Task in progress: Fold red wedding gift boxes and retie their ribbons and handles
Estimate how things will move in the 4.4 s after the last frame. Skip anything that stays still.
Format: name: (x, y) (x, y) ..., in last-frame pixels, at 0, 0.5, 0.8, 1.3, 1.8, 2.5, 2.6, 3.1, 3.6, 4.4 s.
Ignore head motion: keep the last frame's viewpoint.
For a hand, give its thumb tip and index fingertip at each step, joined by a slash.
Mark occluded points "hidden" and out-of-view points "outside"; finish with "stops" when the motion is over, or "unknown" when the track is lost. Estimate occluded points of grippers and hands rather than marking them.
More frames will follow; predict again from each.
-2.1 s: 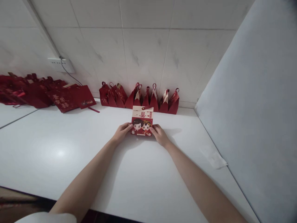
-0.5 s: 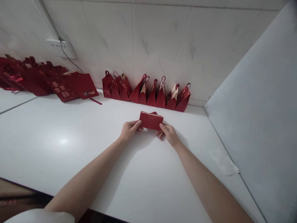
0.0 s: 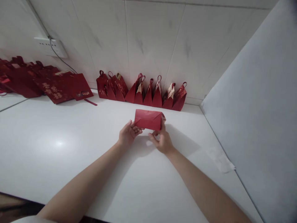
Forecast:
red wedding gift box with cartoon couple: (149, 120) (148, 119) (148, 119) (147, 123) (149, 123) (142, 119) (145, 118) stops
left hand: (133, 120)/(139, 125) (134, 122)/(138, 126) (137, 124)/(142, 121) (134, 118)/(142, 119) (140, 126)/(141, 121) (146, 137)/(135, 116) (145, 136)/(141, 120) (144, 129)/(138, 121) (133, 120)/(137, 122) (134, 120)/(137, 123)
right hand: (149, 134)/(160, 116) (150, 133)/(161, 117) (148, 135)/(159, 117) (163, 123)/(158, 123) (156, 127)/(156, 120) (146, 140)/(142, 135) (146, 139)/(143, 136) (148, 137)/(144, 131) unknown

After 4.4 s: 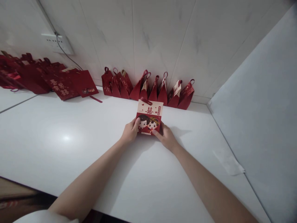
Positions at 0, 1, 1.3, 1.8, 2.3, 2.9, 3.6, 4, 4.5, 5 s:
red wedding gift box with cartoon couple: (149, 118) (151, 122) (152, 125) (148, 120) (152, 125) (151, 122) (149, 117) (150, 116) (151, 116) (152, 117)
left hand: (139, 118)/(142, 120) (140, 118)/(157, 125) (140, 118)/(158, 128) (133, 116)/(158, 125) (138, 119)/(158, 134) (150, 126)/(161, 127) (151, 129)/(143, 111) (145, 125)/(142, 113) (148, 128)/(142, 113) (149, 130)/(144, 114)
right hand: (152, 131)/(153, 120) (158, 129)/(158, 119) (158, 131)/(160, 120) (154, 136)/(170, 115) (150, 134)/(162, 118) (151, 133)/(162, 119) (155, 132)/(157, 119) (154, 132)/(152, 134) (156, 132)/(156, 138) (157, 131)/(160, 140)

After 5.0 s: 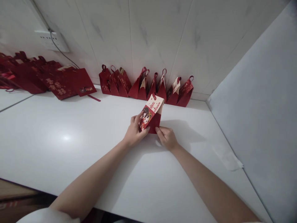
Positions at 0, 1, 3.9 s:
red wedding gift box with cartoon couple: (151, 115) (147, 114) (146, 124)
left hand: (148, 128)/(143, 112) (141, 117)/(150, 119) (139, 116)/(139, 115)
right hand: (156, 129)/(159, 137) (154, 131)/(156, 117) (155, 128)/(157, 120)

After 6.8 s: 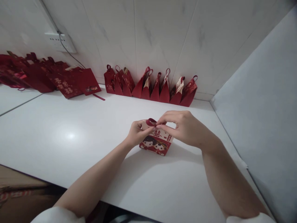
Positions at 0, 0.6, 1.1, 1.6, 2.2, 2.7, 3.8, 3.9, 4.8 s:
red wedding gift box with cartoon couple: (156, 139) (160, 139) (160, 138) (158, 133) (157, 135) stops
left hand: (156, 128)/(151, 133) (152, 126)/(154, 130) (153, 126)/(155, 126) (152, 123)/(156, 123) (157, 127)/(157, 128) (157, 128)/(155, 129) (157, 127)/(154, 128) (156, 127)/(154, 128) (157, 128)/(156, 124)
right hand: (161, 125)/(158, 129) (157, 122)/(152, 127) (155, 122)/(149, 126) (164, 115)/(162, 107) (161, 123)/(158, 119) (161, 117)/(161, 120) (156, 122)/(157, 125) (156, 122)/(158, 125) (159, 123)/(160, 128)

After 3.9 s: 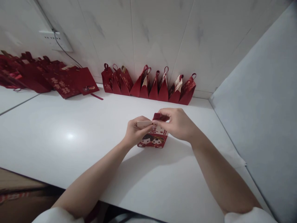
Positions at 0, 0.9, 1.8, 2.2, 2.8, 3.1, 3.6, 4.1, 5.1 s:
right hand: (154, 121)/(156, 124) (158, 122)/(159, 127) (159, 123)/(162, 127) (161, 122)/(158, 125) (160, 123)/(160, 125) (158, 122)/(158, 121) (160, 121)/(147, 112) (159, 123)/(147, 113) (165, 122)/(165, 124)

